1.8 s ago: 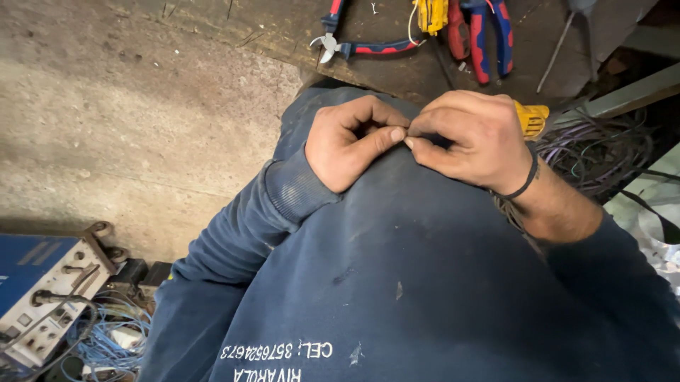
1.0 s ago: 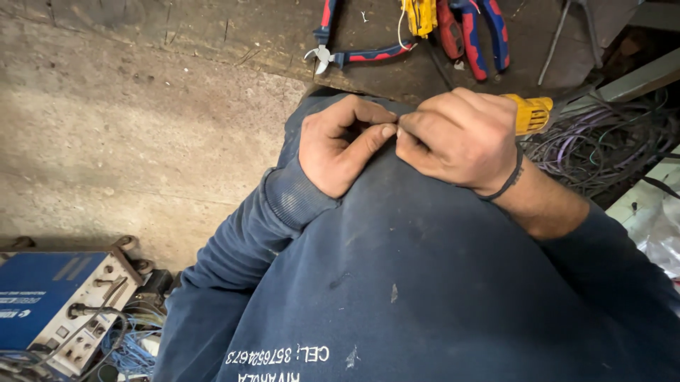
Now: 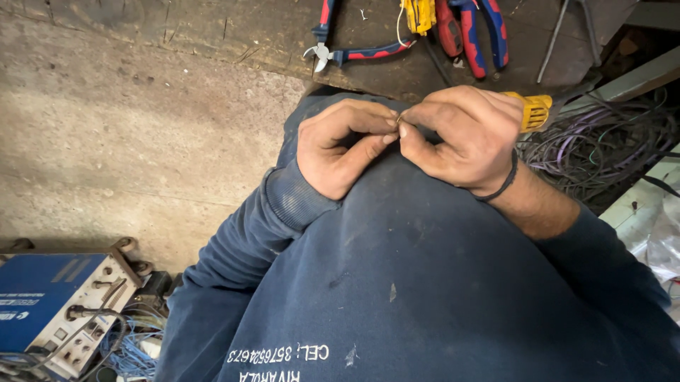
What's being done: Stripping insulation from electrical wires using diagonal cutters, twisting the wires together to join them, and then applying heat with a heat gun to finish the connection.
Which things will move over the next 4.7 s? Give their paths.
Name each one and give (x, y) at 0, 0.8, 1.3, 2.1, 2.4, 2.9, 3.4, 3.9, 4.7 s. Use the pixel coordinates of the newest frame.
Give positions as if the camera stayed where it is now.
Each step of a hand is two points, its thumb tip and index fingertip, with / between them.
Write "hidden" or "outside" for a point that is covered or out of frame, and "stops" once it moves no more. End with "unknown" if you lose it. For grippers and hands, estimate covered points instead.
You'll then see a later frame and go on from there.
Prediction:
small wire piece with brass terminal: (398, 121) (405, 127) (401, 135) (412, 128) (408, 138) (409, 132) (412, 129) (405, 129) hidden
left hand: (389, 135)/(389, 126) (383, 135)/(392, 129) (389, 127)/(392, 127) (391, 147)/(405, 125) (390, 139)/(392, 126) (403, 143)/(397, 133) (402, 139)/(401, 127) (399, 140)/(394, 130) (380, 147)/(396, 125)
right hand: (400, 121)/(413, 113) (411, 126)/(419, 125) (400, 135)/(415, 131) (416, 129)/(424, 122) (413, 131)/(425, 125) (416, 130)/(426, 124) (445, 108)/(437, 135) (405, 133)/(424, 115) (406, 131)/(415, 123)

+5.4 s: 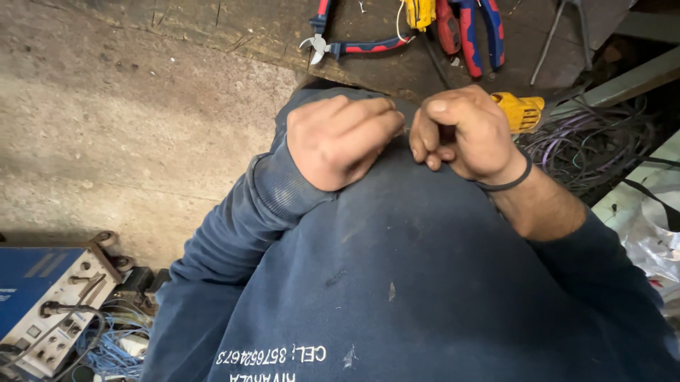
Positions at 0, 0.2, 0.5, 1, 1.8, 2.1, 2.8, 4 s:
small wire piece with brass terminal: hidden (396, 125) (395, 128) (390, 127) (392, 152) (391, 156) (393, 143) (395, 145)
left hand: (383, 140)/(400, 117) (388, 138)/(389, 127) (390, 139)/(386, 129) (382, 136)/(377, 130) (386, 158)/(377, 148) (385, 171)/(379, 161) (387, 153)/(381, 141) (390, 155)/(384, 144)
right hand: (439, 108)/(432, 142) (446, 111)/(437, 123) (399, 131)/(413, 110) (392, 129)/(402, 115) (401, 153)/(404, 138) (397, 157)/(400, 143) (397, 137)/(411, 133) (399, 140)/(403, 133)

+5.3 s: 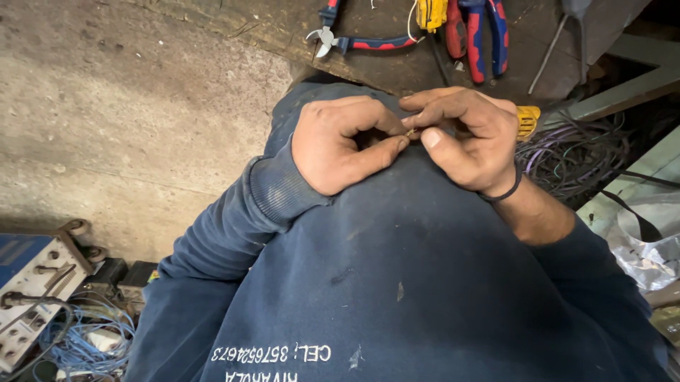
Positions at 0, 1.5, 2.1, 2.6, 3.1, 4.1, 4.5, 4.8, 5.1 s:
small wire piece with brass terminal: (411, 134) (388, 112) (391, 107) (373, 91) (330, 102) (387, 126) (384, 128) stops
red and blue diagonal cutters: (338, 38) (338, 38) (338, 38) (338, 38) (356, 39) (447, 112) (440, 113) stops
left hand: (398, 147)/(397, 131) (382, 125)/(371, 122) (382, 131)/(376, 120) (363, 105)/(357, 95) (321, 108)/(314, 106) (378, 136)/(366, 136) (378, 140)/(364, 139) (380, 140)/(366, 142) (381, 142)/(370, 144)
right hand: (430, 128)/(423, 117) (394, 114)/(403, 100) (396, 106)/(409, 101) (401, 94)/(415, 78) (381, 48)/(363, 17) (475, 117)/(468, 69) (471, 117)/(463, 73) (471, 111)/(464, 71) (476, 103)/(462, 67)

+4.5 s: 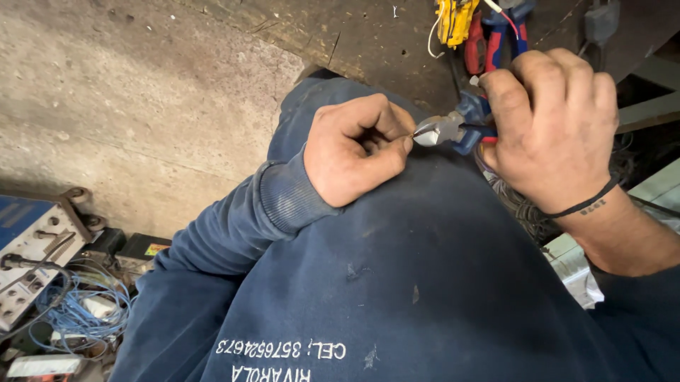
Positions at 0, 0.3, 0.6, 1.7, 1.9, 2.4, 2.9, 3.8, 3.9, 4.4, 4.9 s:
small wire piece with brass terminal: (412, 136) (413, 137) (415, 140) (415, 137) (416, 140) (427, 139) (430, 134) (434, 134) (435, 134) (427, 127) (434, 132)
red and blue diagonal cutters: (469, 124) (469, 123) (471, 125) (526, 130) (633, 130) (497, 137) (487, 132) (482, 130) (481, 130) (492, 122) (422, 70)
left hand: (405, 147)/(390, 146) (406, 147)/(392, 149) (408, 150)/(395, 151) (407, 147)/(390, 150) (410, 147)/(396, 149) (424, 150)/(420, 145) (431, 143)/(414, 144) (434, 145)/(427, 140) (434, 145)/(428, 138) (423, 138)/(413, 136) (424, 143)/(425, 128)
right hand: (497, 129)/(497, 84) (499, 123)/(499, 82) (506, 115)/(497, 78) (491, 129)/(513, 100) (592, 134)/(658, 87) (483, 131)/(509, 88) (482, 134)/(505, 85) (477, 138)/(498, 83) (481, 139)/(495, 91) (461, 136)/(476, 102) (450, 109)/(455, 79)

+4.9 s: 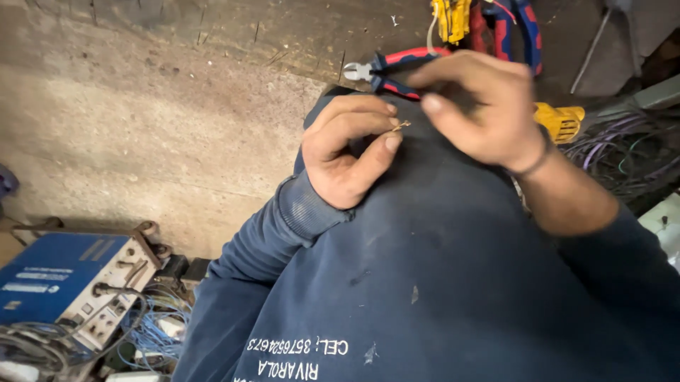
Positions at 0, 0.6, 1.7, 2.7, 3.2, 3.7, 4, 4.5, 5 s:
small wire piece with brass terminal: (401, 126) (415, 130) (417, 126) (419, 125) (420, 123) (424, 130) (425, 129) hidden hidden
left hand: (394, 138)/(390, 123) (408, 141)/(407, 126) (411, 135)/(407, 124) (411, 133)/(407, 122) (409, 130)/(402, 125) (417, 137)/(414, 129) (414, 136)/(410, 128) (393, 106)/(389, 98) (325, 37)/(314, 33)
right hand: (420, 103)/(420, 74) (423, 129)/(431, 116) (430, 124)/(427, 115) (424, 128)/(435, 119) (431, 132)/(431, 105) (431, 123)/(438, 121) (430, 127)/(437, 117) (421, 131)/(433, 104) (446, 120)/(452, 106)

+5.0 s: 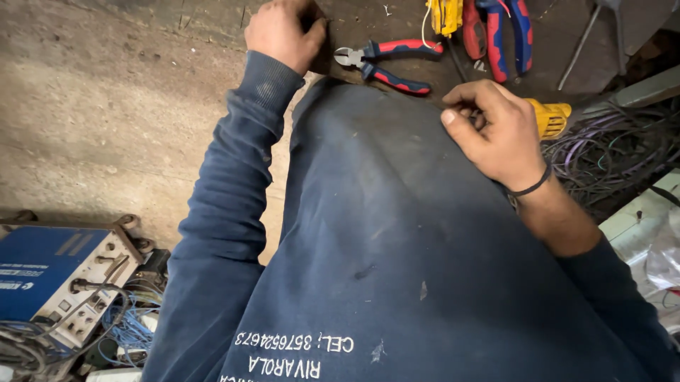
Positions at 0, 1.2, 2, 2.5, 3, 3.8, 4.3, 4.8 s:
black soldering heat gun: hidden hidden hidden hidden outside (330, 70) (643, 181) outside
yellow power tool body: (446, 15) (446, 15) (446, 15) (446, 15) (446, 15) (446, 15) (446, 15) outside
left hand: (322, 21)/(311, 17) (327, 25)/(316, 11) (311, 12)/(300, 5) unknown
right hand: (447, 113)/(453, 99) (440, 112)/(446, 100) (440, 111)/(446, 99) (440, 113)/(445, 100) (441, 104)/(448, 90) (372, 95)/(383, 8) (561, 175)/(599, 101) (663, 121)/outside

